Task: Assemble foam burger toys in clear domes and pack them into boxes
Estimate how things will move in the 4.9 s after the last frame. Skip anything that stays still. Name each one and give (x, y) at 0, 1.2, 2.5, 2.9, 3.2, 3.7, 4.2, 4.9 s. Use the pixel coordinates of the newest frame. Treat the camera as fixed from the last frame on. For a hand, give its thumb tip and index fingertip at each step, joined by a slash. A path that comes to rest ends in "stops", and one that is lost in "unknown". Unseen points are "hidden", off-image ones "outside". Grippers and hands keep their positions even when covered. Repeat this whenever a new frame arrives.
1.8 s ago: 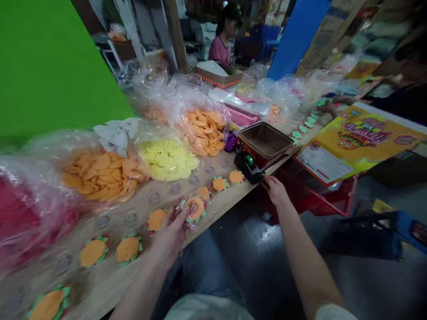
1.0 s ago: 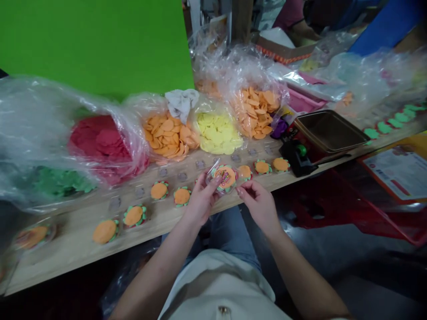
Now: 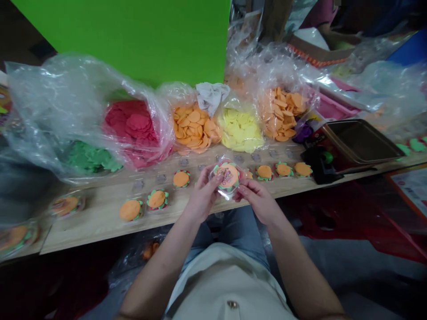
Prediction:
foam burger in clear dome: (228, 177) (90, 207) (94, 202) stops
foam burger in clear dome: (131, 210) (131, 210) (133, 216) (118, 221) (130, 229) (154, 220) (170, 202) (178, 194)
left hand: (223, 177)/(220, 168) (64, 214)/(69, 216) (110, 226)/(115, 224) (107, 229)/(109, 228) (109, 245)/(112, 230) (137, 234)/(132, 217) (149, 220)/(148, 203) (166, 193)/(168, 183)
right hand: (239, 187)/(236, 193) (146, 189)/(147, 189) (132, 210)/(140, 207) (130, 214)/(131, 209) (133, 217)/(141, 224) (165, 214)/(167, 223) (181, 197)/(183, 207) (185, 189)/(188, 198)

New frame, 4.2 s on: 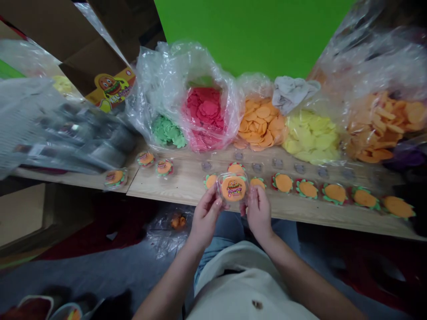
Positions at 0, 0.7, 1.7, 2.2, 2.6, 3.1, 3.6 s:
foam burger in clear dome: (233, 188) (243, 184) (301, 201) (361, 212) (336, 254) (313, 280) (322, 280)
left hand: (222, 200)/(218, 183) (241, 181)/(237, 171) (308, 202)/(295, 184) (353, 200)/(349, 194) (326, 236)/(327, 236) (299, 262)/(296, 259) (311, 273)/(302, 264)
right hand: (251, 189)/(247, 198) (255, 182)/(253, 191) (314, 197)/(309, 208) (370, 225)/(367, 232) (337, 254)/(341, 257) (323, 284)/(330, 288) (334, 290)/(338, 292)

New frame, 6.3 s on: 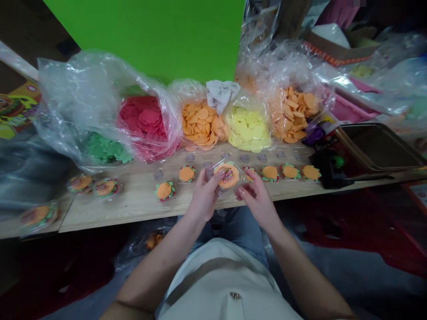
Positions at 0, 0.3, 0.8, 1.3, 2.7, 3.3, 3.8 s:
foam burger in clear dome: (228, 175) (209, 174) (114, 203) (8, 221) stops
foam burger in clear dome: (165, 190) (165, 190) (165, 190) (165, 190) (160, 197) (161, 196) (164, 201)
left hand: (223, 171)/(220, 168) (201, 174)/(194, 167) (69, 210)/(80, 206) unknown
right hand: (241, 191)/(247, 173) (226, 195)/(225, 194) (171, 230)/(170, 223) (172, 190)/(173, 191) (178, 202)/(173, 194) (179, 205)/(177, 202) (175, 198)/(177, 206)

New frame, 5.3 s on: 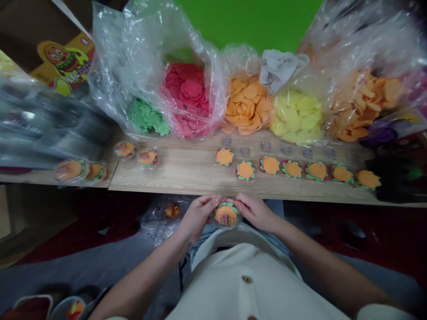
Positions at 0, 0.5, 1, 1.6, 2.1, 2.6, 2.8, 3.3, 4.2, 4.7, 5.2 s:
foam burger in clear dome: (226, 214) (236, 198) (243, 196) (248, 235) (247, 242) (249, 221) (250, 193) (268, 175) (323, 163) (325, 169) (312, 165)
left hand: (222, 199)/(226, 198) (236, 200)/(232, 182) (240, 198)/(234, 187) (241, 228)/(242, 226) (243, 230)/(241, 234) (252, 223)/(245, 208) (257, 199)/(247, 184) (278, 177)/(266, 170) (344, 155)/(339, 156) (345, 166)/(345, 166) (333, 165)/(321, 157)
right hand: (235, 203)/(241, 211) (249, 198)/(247, 206) (262, 196)/(258, 198) (260, 231)/(261, 235) (258, 235)/(260, 242) (263, 208)/(263, 215) (273, 198)/(269, 207) (279, 190)/(270, 193) outside unknown

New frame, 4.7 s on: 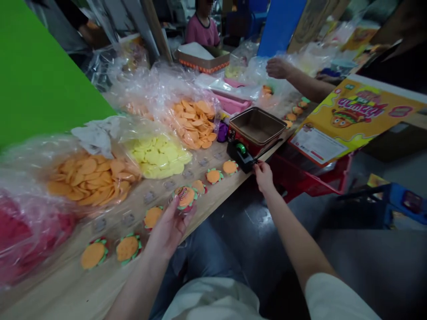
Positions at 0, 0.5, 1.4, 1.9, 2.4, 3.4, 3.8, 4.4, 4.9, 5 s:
foam burger in clear dome: (185, 198) (167, 209) (126, 236) outside outside stops
foam burger in clear dome: (93, 254) (93, 254) (93, 254) (93, 254) (93, 254) outside outside (56, 314) outside outside
left hand: (179, 198)/(183, 195) (147, 222)/(149, 210) (67, 281)/(69, 258) outside outside outside outside outside outside outside

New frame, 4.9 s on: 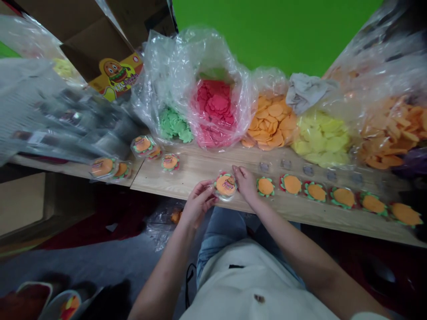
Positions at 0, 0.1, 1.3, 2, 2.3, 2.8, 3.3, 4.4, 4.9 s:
foam burger in clear dome: (225, 185) (225, 187) (253, 262) (258, 221) (261, 257) (263, 265) (263, 265) (330, 212) (371, 231)
left hand: (214, 187)/(212, 183) (212, 187)/(212, 183) (243, 242)/(246, 245) (259, 227)/(248, 211) (258, 248)/(256, 240) (256, 258)/(260, 259) (272, 259)/(274, 261) (332, 220)/(325, 197) (356, 249)/(368, 227)
right hand: (234, 167)/(235, 179) (234, 171)/(236, 184) (264, 246)/(269, 254) (276, 229)/(273, 232) (277, 260)/(278, 260) (279, 275)/(281, 277) (274, 269)/(275, 271) unknown

